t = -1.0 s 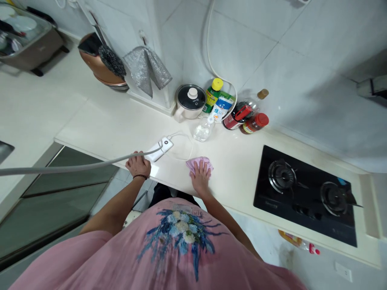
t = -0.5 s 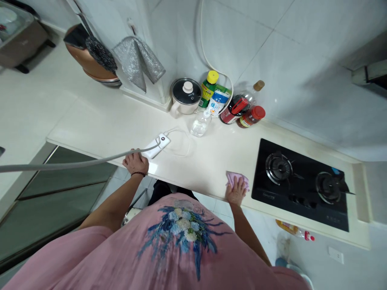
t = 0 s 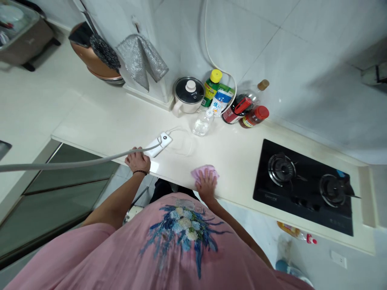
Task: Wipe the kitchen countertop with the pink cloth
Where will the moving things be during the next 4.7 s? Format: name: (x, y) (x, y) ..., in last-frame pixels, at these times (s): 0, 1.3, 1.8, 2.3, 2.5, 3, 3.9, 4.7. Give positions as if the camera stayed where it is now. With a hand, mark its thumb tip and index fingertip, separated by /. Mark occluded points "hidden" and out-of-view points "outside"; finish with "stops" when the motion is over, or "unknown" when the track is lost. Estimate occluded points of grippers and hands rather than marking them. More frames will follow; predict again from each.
pink cloth: (205, 173) (186, 160) (246, 163) (200, 148) (207, 147) (250, 152) (254, 147) (231, 153)
right hand: (197, 182)/(200, 172) (179, 170)/(180, 158) (238, 162)/(245, 159) (193, 155)/(195, 146) (201, 155)/(202, 145) (242, 149)/(250, 148) (245, 145)/(247, 141) (224, 156)/(229, 149)

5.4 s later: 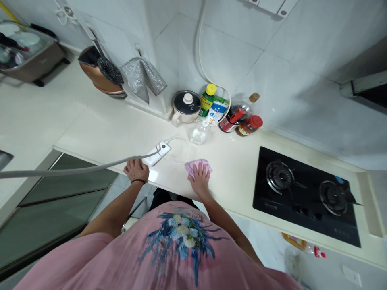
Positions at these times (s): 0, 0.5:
pink cloth: (198, 168) (246, 186)
right hand: (190, 176)/(194, 165) (238, 189)/(245, 182)

